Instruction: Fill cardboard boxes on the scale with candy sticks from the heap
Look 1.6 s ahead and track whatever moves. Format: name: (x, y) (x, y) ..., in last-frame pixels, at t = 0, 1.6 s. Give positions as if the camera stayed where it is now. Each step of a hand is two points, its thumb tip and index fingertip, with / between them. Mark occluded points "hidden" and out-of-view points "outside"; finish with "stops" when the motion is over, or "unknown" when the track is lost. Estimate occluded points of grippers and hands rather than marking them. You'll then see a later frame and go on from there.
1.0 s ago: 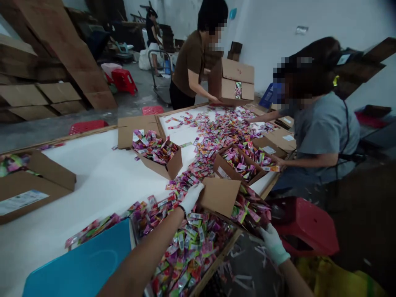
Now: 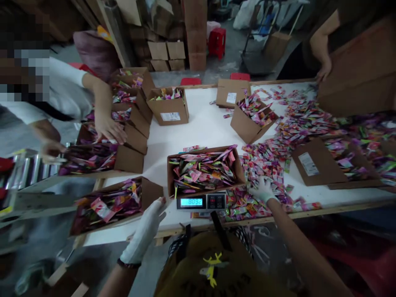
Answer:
left hand: (162, 199)/(163, 199) (118, 193)/(121, 195)
right hand: (249, 188)/(257, 176) (242, 177)/(251, 166)

